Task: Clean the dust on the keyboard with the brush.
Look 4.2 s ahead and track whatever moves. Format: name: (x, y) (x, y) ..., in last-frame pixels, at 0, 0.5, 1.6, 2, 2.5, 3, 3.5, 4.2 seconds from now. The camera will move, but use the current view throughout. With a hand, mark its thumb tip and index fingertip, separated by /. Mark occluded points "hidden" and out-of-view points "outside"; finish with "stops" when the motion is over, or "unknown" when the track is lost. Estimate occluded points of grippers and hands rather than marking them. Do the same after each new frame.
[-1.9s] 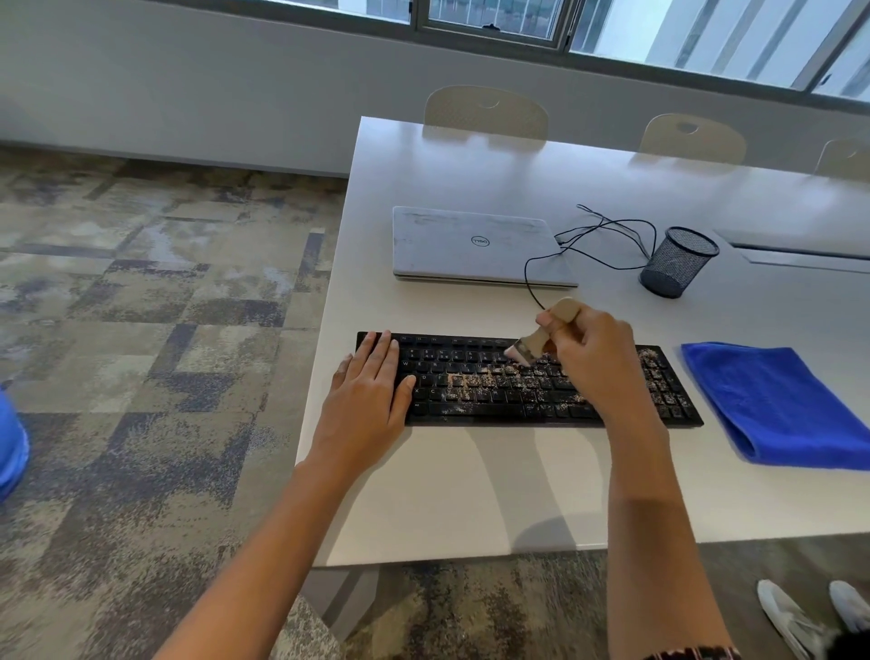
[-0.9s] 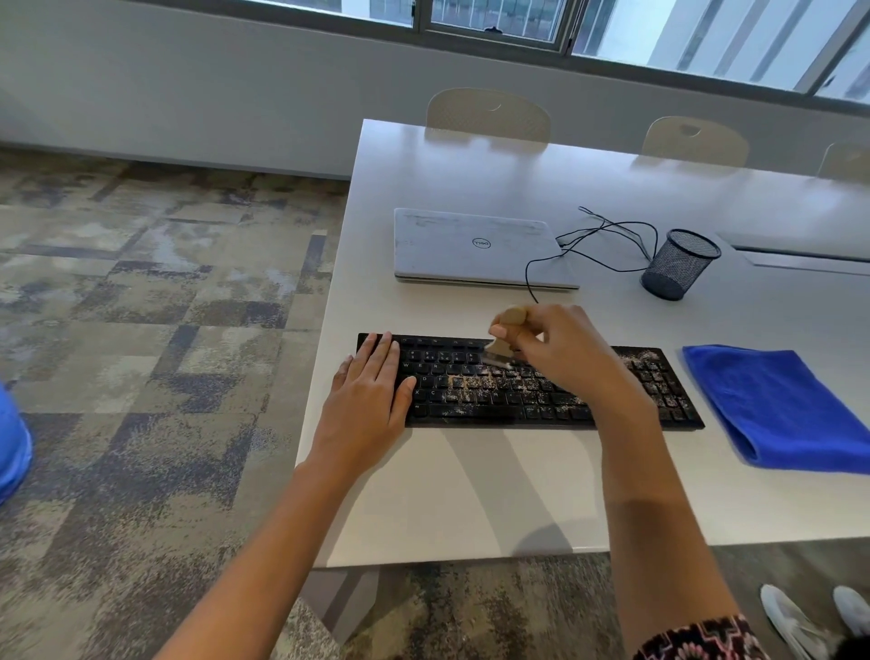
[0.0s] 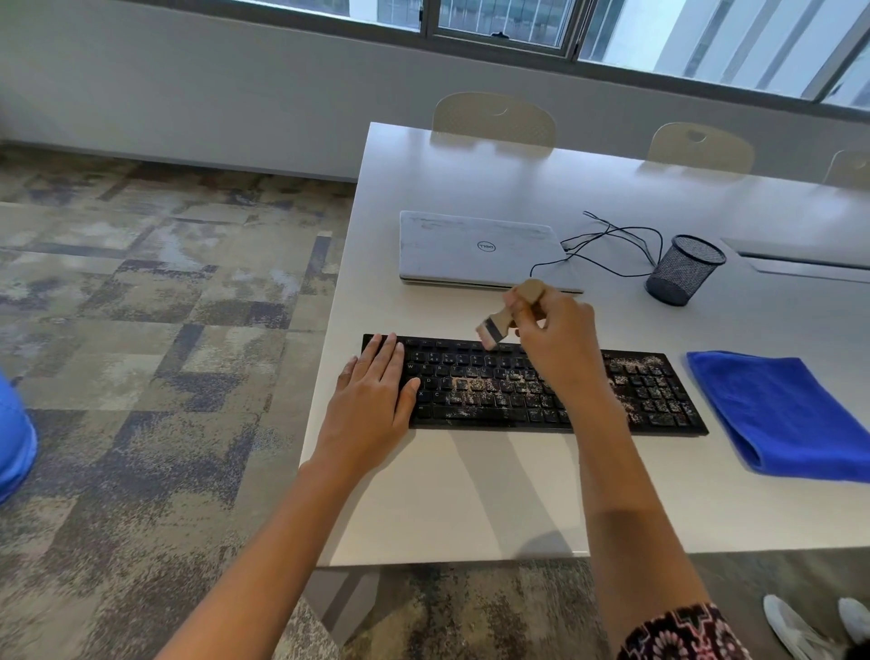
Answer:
small wooden-handled paintbrush: (508, 316) (507, 315) (501, 324) (514, 345) (520, 343) (529, 346) (517, 343) (538, 348)
right hand: (508, 296)/(507, 316) (510, 293)/(508, 312) (499, 296)/(500, 318) (514, 306)/(515, 332) (520, 309)/(522, 339) (526, 326)/(519, 331) (520, 312)/(519, 336) (541, 309)/(542, 337)

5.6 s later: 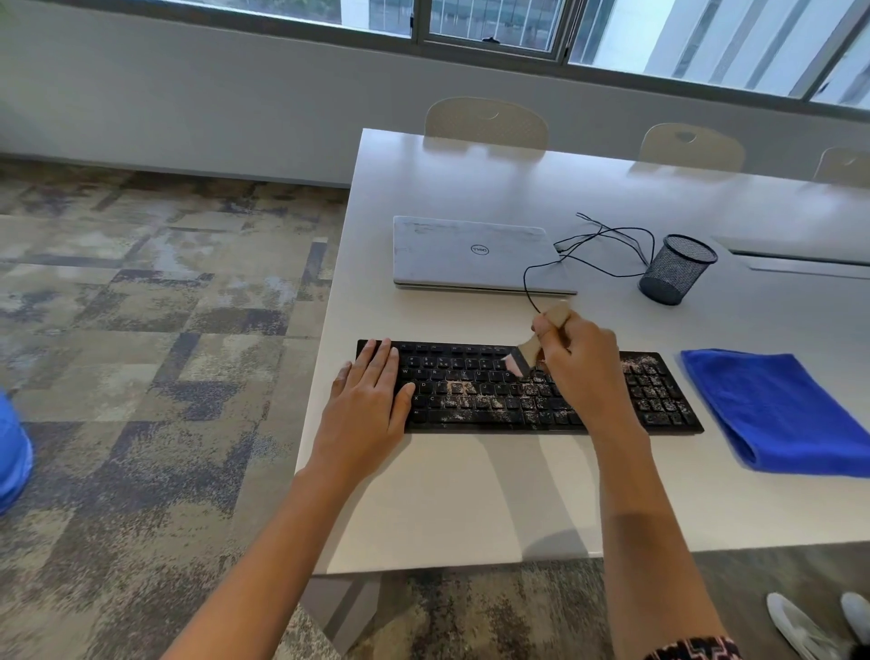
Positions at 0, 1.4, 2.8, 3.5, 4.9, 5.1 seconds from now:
small wooden-handled paintbrush: (536, 342) (494, 340) (481, 351) (483, 343) (457, 343) (470, 359)
right hand: (538, 317)/(539, 344) (490, 314)/(488, 328) (488, 321)/(495, 352) (484, 316)/(490, 347) (457, 322)/(462, 344) (469, 333)/(482, 366)

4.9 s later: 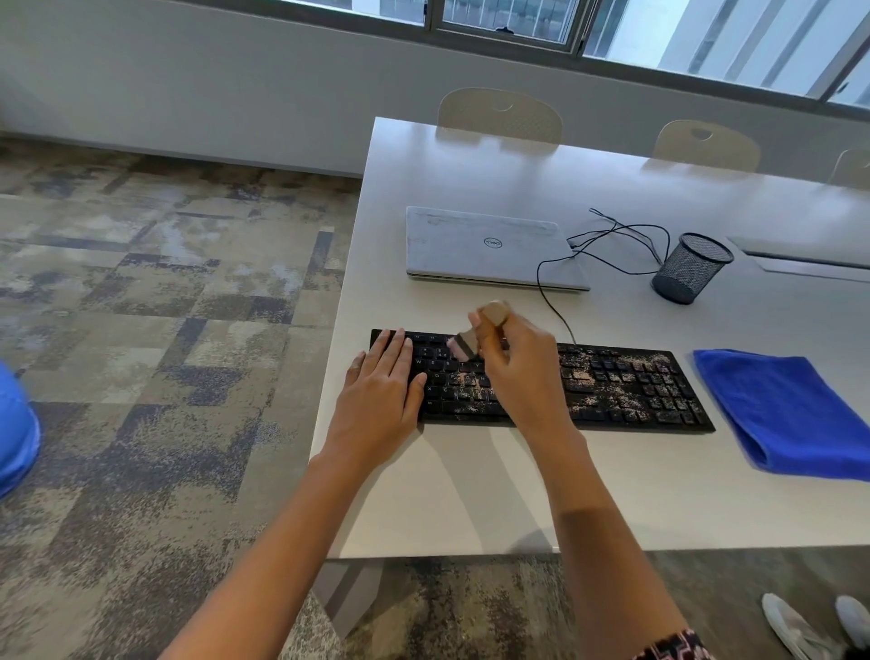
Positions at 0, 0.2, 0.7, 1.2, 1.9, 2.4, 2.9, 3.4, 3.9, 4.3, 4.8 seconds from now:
small wooden-handled paintbrush: (474, 335) (487, 351) (489, 350) (491, 345) (500, 338) (496, 324) (501, 342) (498, 341) (501, 339) (468, 339) (467, 345)
right hand: (475, 314)/(479, 337) (487, 326)/(498, 358) (493, 318)/(496, 346) (479, 332)/(474, 336) (505, 320)/(500, 321) (493, 305)/(489, 311) (499, 310)/(498, 329) (490, 326)/(488, 329) (489, 319)/(490, 328) (466, 312)/(471, 336) (465, 314)/(475, 350)

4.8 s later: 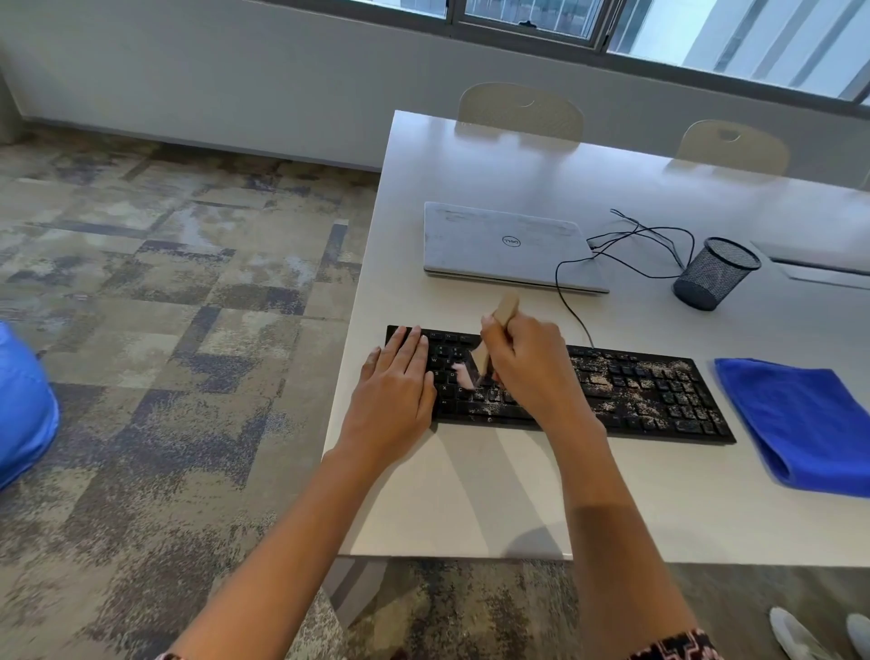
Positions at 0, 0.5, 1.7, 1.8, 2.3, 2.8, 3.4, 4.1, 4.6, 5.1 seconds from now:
small wooden-handled paintbrush: (485, 346) (502, 341) (523, 352) (525, 342) (503, 354) (510, 347) (526, 347) (539, 337) (546, 343) (530, 345)
right hand: (484, 314)/(492, 350) (500, 312)/(506, 352) (520, 319)/(526, 359) (524, 311)/(525, 349) (503, 314)/(509, 354) (497, 322)/(510, 350) (515, 333)/(514, 343) (537, 311)/(540, 349) (550, 314)/(549, 354) (531, 321)/(530, 362)

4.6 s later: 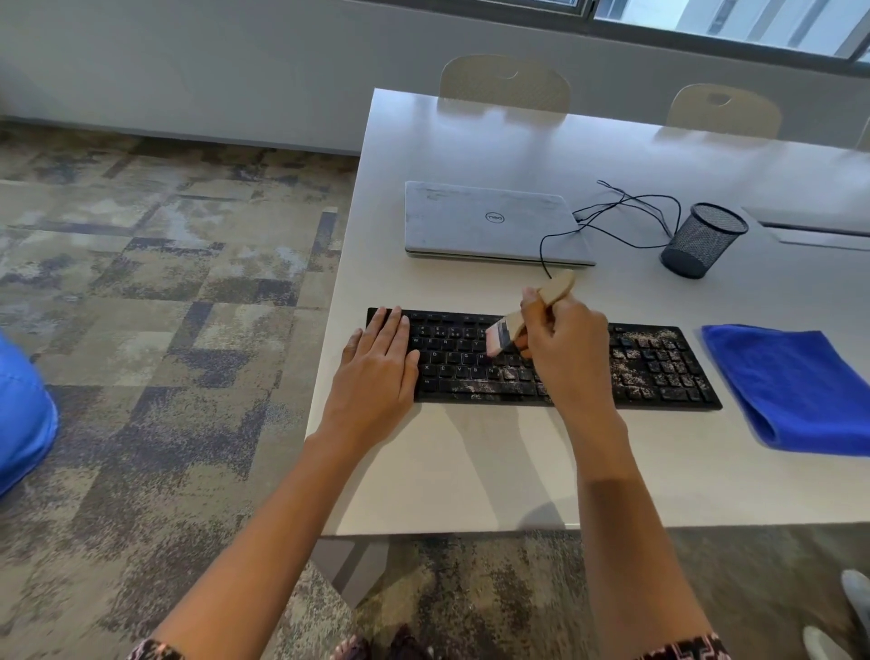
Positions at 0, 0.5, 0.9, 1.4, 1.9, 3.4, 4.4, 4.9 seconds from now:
small wooden-handled paintbrush: (525, 316) (509, 319) (483, 306) (481, 311) (467, 303) (465, 297) (477, 294) (478, 303)
right hand: (528, 286)/(529, 327) (509, 295)/(510, 336) (482, 281)/(484, 320) (477, 286)/(481, 329) (466, 282)/(467, 319) (457, 275)/(465, 314) (472, 269)/(474, 304) (475, 271)/(477, 311)

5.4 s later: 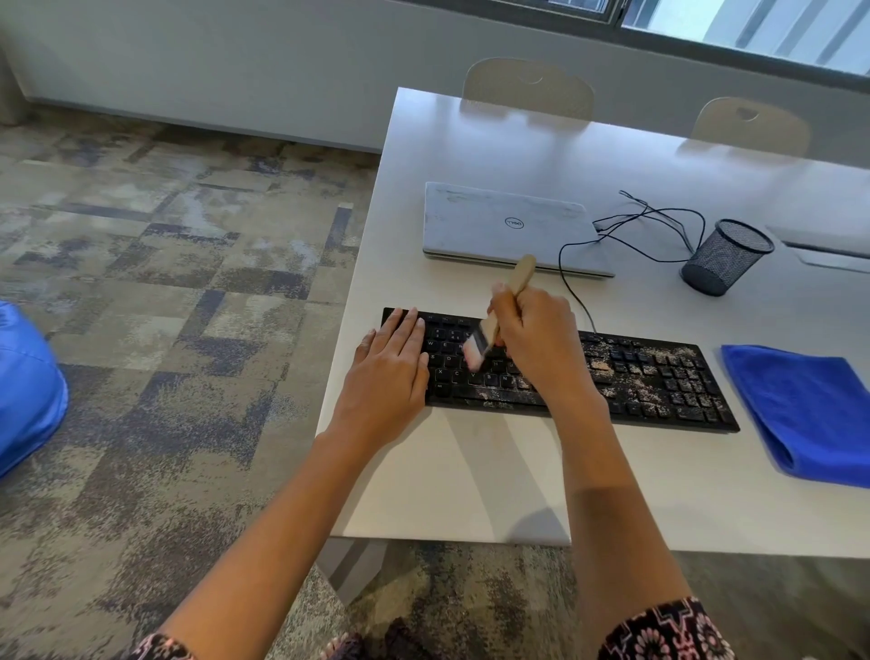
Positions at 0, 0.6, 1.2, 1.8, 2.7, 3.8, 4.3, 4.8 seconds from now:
small wooden-handled paintbrush: (496, 316) (482, 306) (478, 317) (479, 310) (478, 328) (458, 319) (479, 314) (461, 333)
right hand: (496, 281)/(496, 324) (480, 279)/(477, 317) (471, 286)/(479, 326) (470, 284)/(477, 323) (461, 313)/(474, 337) (437, 306)/(461, 335) (470, 300)/(475, 333) (449, 318)/(455, 339)

